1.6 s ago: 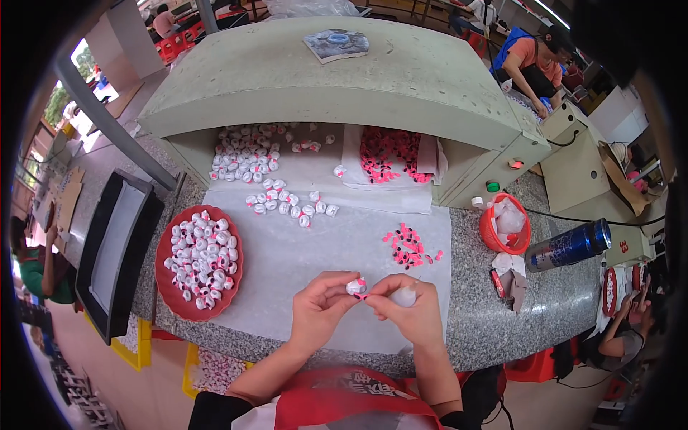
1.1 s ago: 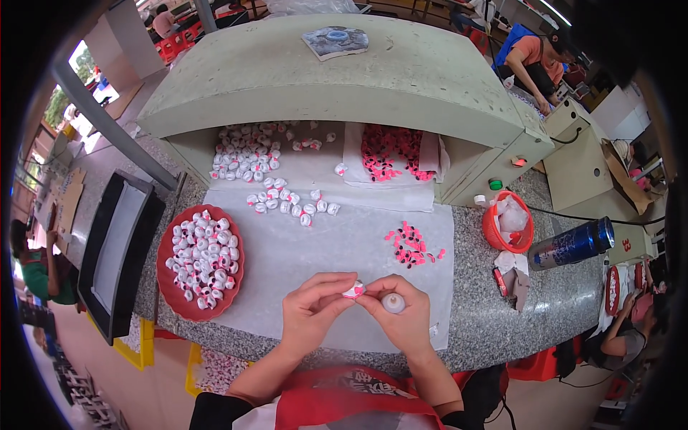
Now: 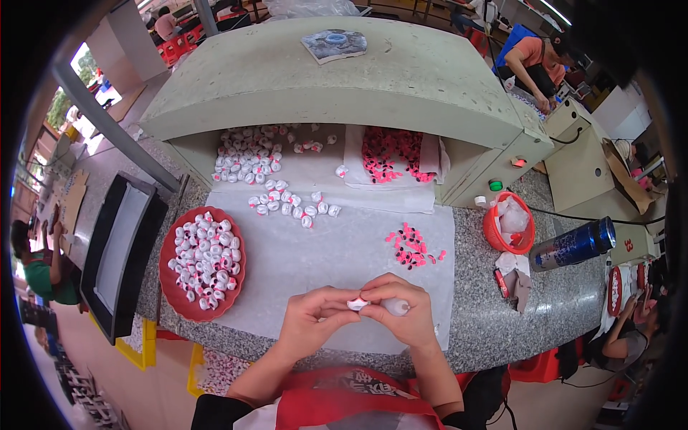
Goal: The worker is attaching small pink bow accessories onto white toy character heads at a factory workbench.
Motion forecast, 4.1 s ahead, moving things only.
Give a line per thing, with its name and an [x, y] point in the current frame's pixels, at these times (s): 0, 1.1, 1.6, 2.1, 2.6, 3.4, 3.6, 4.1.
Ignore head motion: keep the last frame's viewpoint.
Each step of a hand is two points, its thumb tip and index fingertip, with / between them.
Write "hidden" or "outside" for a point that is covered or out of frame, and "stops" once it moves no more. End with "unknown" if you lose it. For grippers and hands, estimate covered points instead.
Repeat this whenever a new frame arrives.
small glue bottle: [397, 306] [372, 288] [388, 282] [416, 305] [402, 332] [400, 335] hidden hidden
white toy head: [307, 221] hidden [316, 234] [343, 278] [347, 284] stops
left hand: [352, 313]/[353, 290] [309, 225]/[297, 219] [319, 240]/[319, 226] [350, 290]/[348, 265] [352, 297]/[347, 272] [347, 296]/[345, 273] stops
right hand: [364, 306]/[365, 293] [344, 291]/[348, 281] [372, 284]/[380, 264] [417, 303]/[427, 282] [386, 326]/[393, 313] [383, 328]/[390, 314] unknown

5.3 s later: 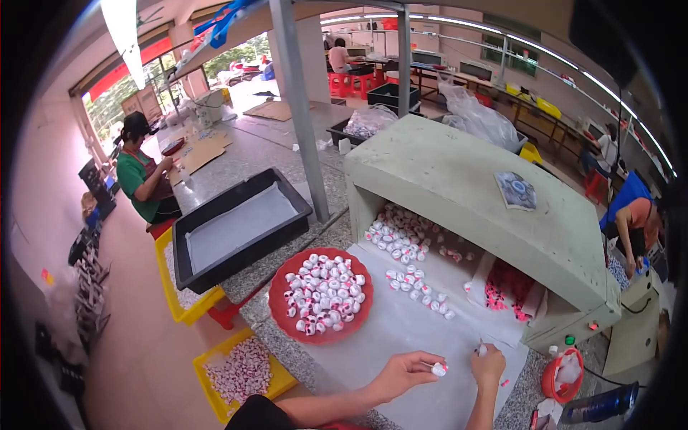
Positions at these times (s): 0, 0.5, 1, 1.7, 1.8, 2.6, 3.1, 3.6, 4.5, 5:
small glue bottle: [483, 350] [476, 385] [471, 393] [465, 396] [467, 396] [472, 396] [466, 389] [434, 366] [480, 380] [470, 417]
white toy head: [440, 369] [437, 360] [445, 369] [446, 375] [445, 376] [449, 376] [439, 379] [380, 318] hidden hidden
white toy head: [394, 285] [394, 285] [394, 285] [394, 285] [394, 285] [394, 285] [394, 285] [394, 285] [441, 359] [448, 368]
left hand: [435, 376]/[443, 359] [434, 371]/[443, 352] [437, 378]/[447, 362] [440, 379]/[450, 368] [439, 380]/[450, 370] [440, 383]/[449, 367] [433, 384]/[439, 371] [380, 326]/[382, 316] [437, 361]/[449, 346] [441, 378]/[447, 359]
right hand: [476, 353]/[483, 351] [451, 376]/[456, 373] [448, 380]/[453, 377] [444, 384]/[454, 375] [445, 384]/[454, 376] [448, 383]/[458, 373] [441, 382]/[446, 376] [416, 358]/[423, 354] [469, 385]/[485, 372] [460, 410]/[473, 400]

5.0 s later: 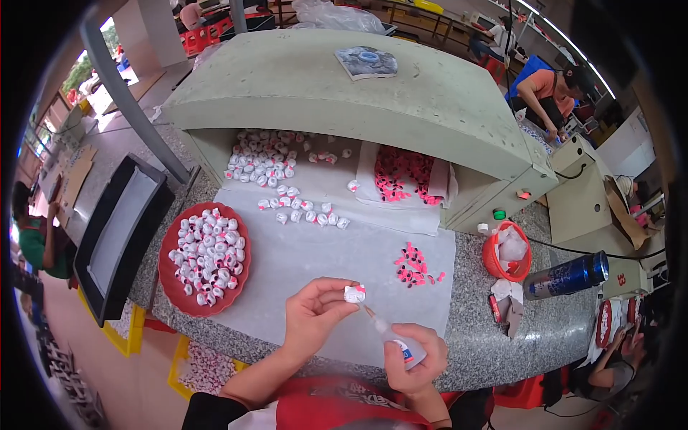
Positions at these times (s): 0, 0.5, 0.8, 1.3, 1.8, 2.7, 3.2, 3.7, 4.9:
small glue bottle: [404, 347] [402, 346] [407, 347] [408, 348] [412, 345] [421, 288] [399, 313] [394, 316] [386, 308]
white toy head: [355, 293] [356, 294] [356, 295] [356, 296] [355, 294] [353, 290] [357, 297] [360, 301] [346, 305]
pink and black bow piece: hidden hidden hidden hidden hidden [384, 283] [356, 304] [363, 304] hidden
right hand: [388, 341]/[398, 326] [385, 341]/[394, 326] [389, 341]/[398, 327] [391, 342]/[400, 327] [396, 339]/[402, 323] [391, 284]/[394, 280] [368, 302]/[371, 300] [364, 310]/[368, 298] [351, 310]/[353, 300]

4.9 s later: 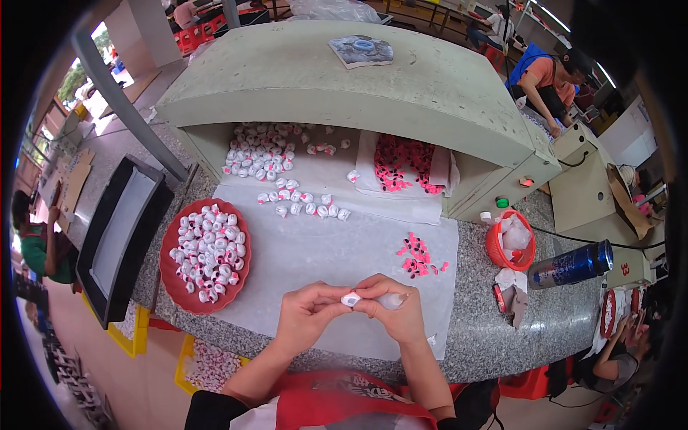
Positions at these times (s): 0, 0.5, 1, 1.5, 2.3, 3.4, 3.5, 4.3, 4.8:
small glue bottle: [391, 301] [373, 296] [397, 296] [420, 321] [409, 333] [410, 339] [410, 339] [440, 276] [424, 268]
white toy head: hidden hidden hidden [360, 280] [358, 286] [356, 289] stops
left hand: [345, 307]/[347, 291] [244, 205]/[245, 194] [272, 219]/[272, 216] [348, 278]/[357, 261] [361, 298]/[355, 276] [356, 302]/[353, 278] stops
right hand: [355, 303]/[358, 293] [347, 294]/[351, 282] [377, 297]/[391, 277] [407, 321]/[417, 300] [398, 328]/[403, 314] [397, 333]/[401, 320] [397, 332]/[401, 320] [433, 276]/[434, 266] [413, 269]/[419, 262]

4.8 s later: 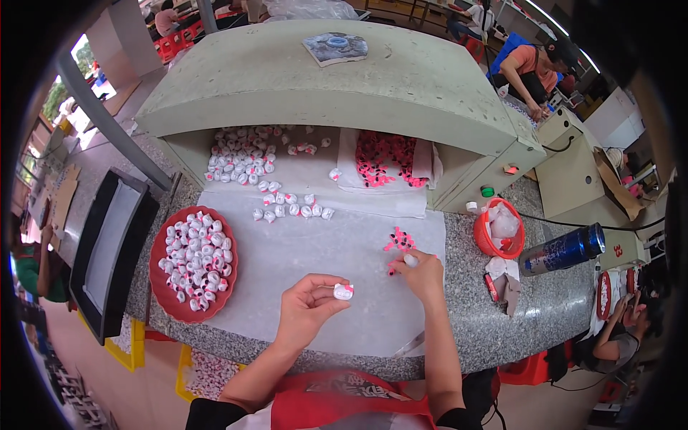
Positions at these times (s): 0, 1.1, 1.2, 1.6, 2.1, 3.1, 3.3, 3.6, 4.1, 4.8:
small glue bottle: [412, 260] [410, 300] [396, 309] [388, 305] [386, 316] [391, 308] [386, 305] [369, 303] [356, 286] [390, 284]
white toy head: [343, 291] [340, 292] [342, 293] [348, 296] [348, 299] [354, 309] [350, 308] [336, 306] hidden hidden
white toy head: [258, 214] [258, 214] [258, 214] [258, 214] [258, 214] [258, 214] [258, 214] [258, 214] [279, 236] [317, 274]
pink and black bow piece: hidden [376, 297] [352, 306] [350, 298] [345, 304] hidden hidden hidden hidden hidden
left hand: [345, 303]/[340, 281] [342, 303]/[338, 281] [344, 303]/[341, 282] [346, 306]/[346, 288] [343, 309]/[346, 291] [348, 319]/[348, 294] [347, 316]/[344, 296] [335, 313]/[332, 300] [225, 242]/[220, 230] [320, 280]/[315, 263]
right hand: [401, 263]/[406, 255] [373, 301]/[374, 292] [362, 306]/[362, 298] [354, 303]/[360, 298] [356, 308]/[358, 297] [356, 313]/[361, 299] [354, 310]/[357, 300] [340, 307]/[341, 302] [333, 285]/[337, 280] [383, 287]/[387, 271]

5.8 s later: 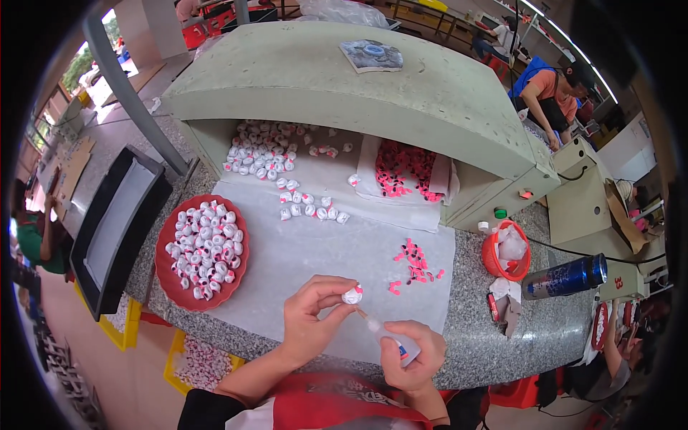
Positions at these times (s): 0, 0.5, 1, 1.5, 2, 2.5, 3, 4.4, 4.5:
small glue bottle: [400, 345] [405, 347] [406, 349] [407, 352] [422, 293] [389, 294] [435, 336] [407, 332] [404, 333]
white toy head: [353, 295] [351, 297] [351, 299] [351, 299] [353, 296] [348, 300] [397, 311] [375, 306] [378, 308]
pink and black bow piece: hidden hidden hidden hidden hidden hidden [398, 324] [373, 311] hidden
left hand: [352, 306]/[349, 286] [350, 310]/[345, 286] [348, 313]/[344, 289] [348, 312]/[345, 287] [349, 310]/[346, 286] [330, 306]/[332, 279] [383, 316]/[387, 295] [365, 313]/[371, 293] [369, 316]/[372, 296]
right hand: [386, 335]/[394, 322] [393, 339]/[397, 327] [396, 341]/[399, 331] [394, 341]/[402, 328] [409, 292]/[412, 284] [381, 298]/[382, 290] [401, 331]/[405, 325] [379, 321]/[384, 312] [381, 319]/[386, 311]

